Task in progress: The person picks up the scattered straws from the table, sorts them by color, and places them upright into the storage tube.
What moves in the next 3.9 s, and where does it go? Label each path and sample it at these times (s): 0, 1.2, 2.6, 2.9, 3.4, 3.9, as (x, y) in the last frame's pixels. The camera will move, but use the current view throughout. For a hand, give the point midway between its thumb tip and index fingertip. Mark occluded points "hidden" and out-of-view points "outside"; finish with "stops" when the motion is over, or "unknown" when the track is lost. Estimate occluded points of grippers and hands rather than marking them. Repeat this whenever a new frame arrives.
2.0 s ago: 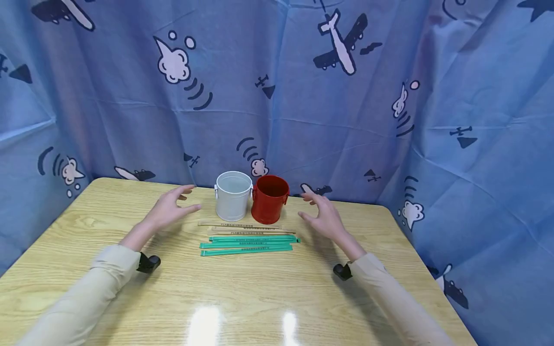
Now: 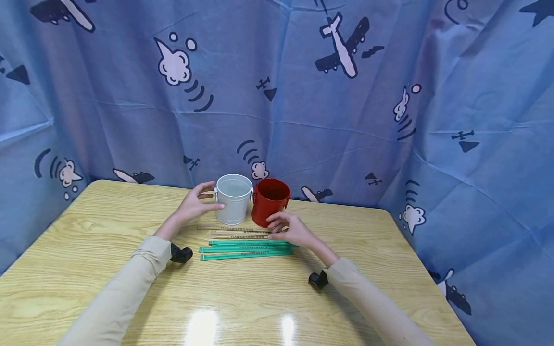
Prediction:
brown paper-wrapped straw: (251, 236) (251, 236) (251, 239) (254, 232) (255, 221) (256, 208)
right hand: (278, 228) (272, 237) (269, 239) (271, 236) (272, 226) (272, 217)

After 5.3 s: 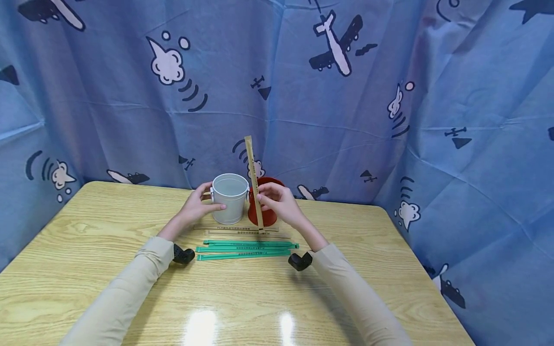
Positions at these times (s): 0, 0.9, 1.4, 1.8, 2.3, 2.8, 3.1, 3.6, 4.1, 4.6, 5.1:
brown paper-wrapped straw: (255, 185) (256, 162) (262, 154) (263, 154) (253, 162) (248, 167) (244, 178) (240, 182) stops
right hand: (266, 194) (265, 171) (267, 165) (266, 164) (258, 171) (255, 174) (255, 174) (257, 172) (262, 172) (260, 177) (260, 186)

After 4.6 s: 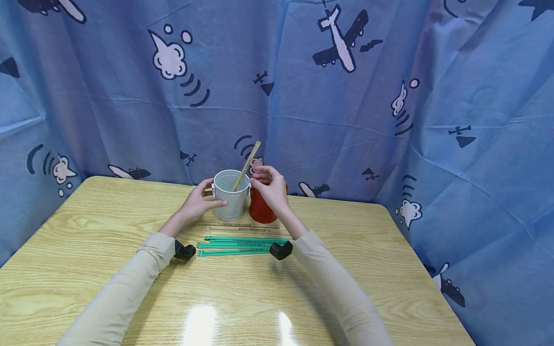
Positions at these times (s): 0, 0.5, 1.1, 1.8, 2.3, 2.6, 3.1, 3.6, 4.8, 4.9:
right hand: (262, 174) (261, 184) (259, 199) (254, 216) (254, 224) (253, 227) (253, 231) (254, 232) (256, 222) (255, 221)

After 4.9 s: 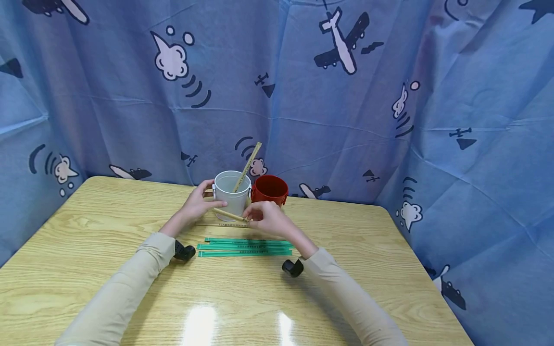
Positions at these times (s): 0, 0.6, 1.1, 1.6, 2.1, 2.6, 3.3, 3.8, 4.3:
brown paper-wrapped straw: (252, 221) (249, 208) (248, 194) (252, 175) (259, 159) (264, 156) (255, 163) (246, 173) (247, 175)
right hand: (256, 222) (257, 206) (257, 191) (263, 172) (269, 160) (277, 154) (268, 161) (260, 169) (261, 171)

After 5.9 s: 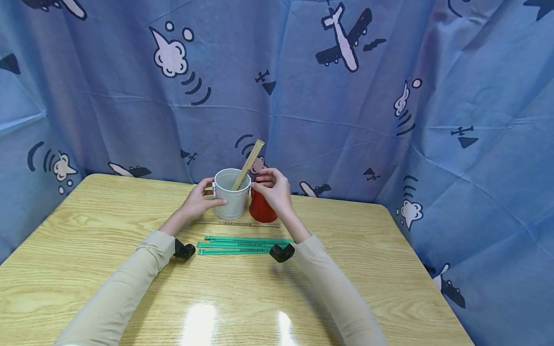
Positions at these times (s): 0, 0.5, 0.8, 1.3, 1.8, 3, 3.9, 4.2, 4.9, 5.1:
brown paper-wrapped straw: (237, 224) (237, 224) (237, 224) (237, 224) (237, 224) (240, 231) (240, 201) (242, 188) (248, 160) (252, 155)
right hand: (265, 178) (266, 191) (260, 200) (253, 217) (255, 224) (255, 232) (256, 209) (255, 195) (257, 167) (259, 162)

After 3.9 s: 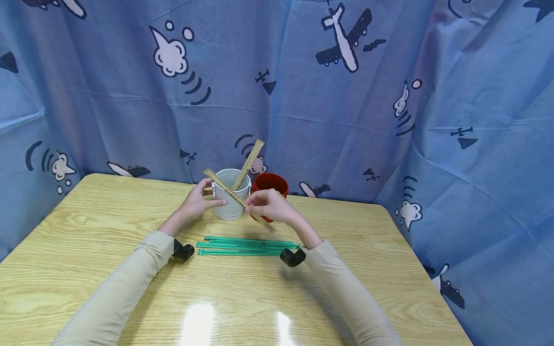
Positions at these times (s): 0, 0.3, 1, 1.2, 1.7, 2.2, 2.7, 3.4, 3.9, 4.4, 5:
brown paper-wrapped straw: (240, 201) (242, 188) (248, 160) (252, 155) (258, 146) (255, 153) (249, 163) (246, 176) stops
right hand: (256, 208) (255, 195) (257, 167) (259, 162) (262, 154) (257, 161) (255, 170) (258, 173) (259, 174) (273, 174) (286, 179)

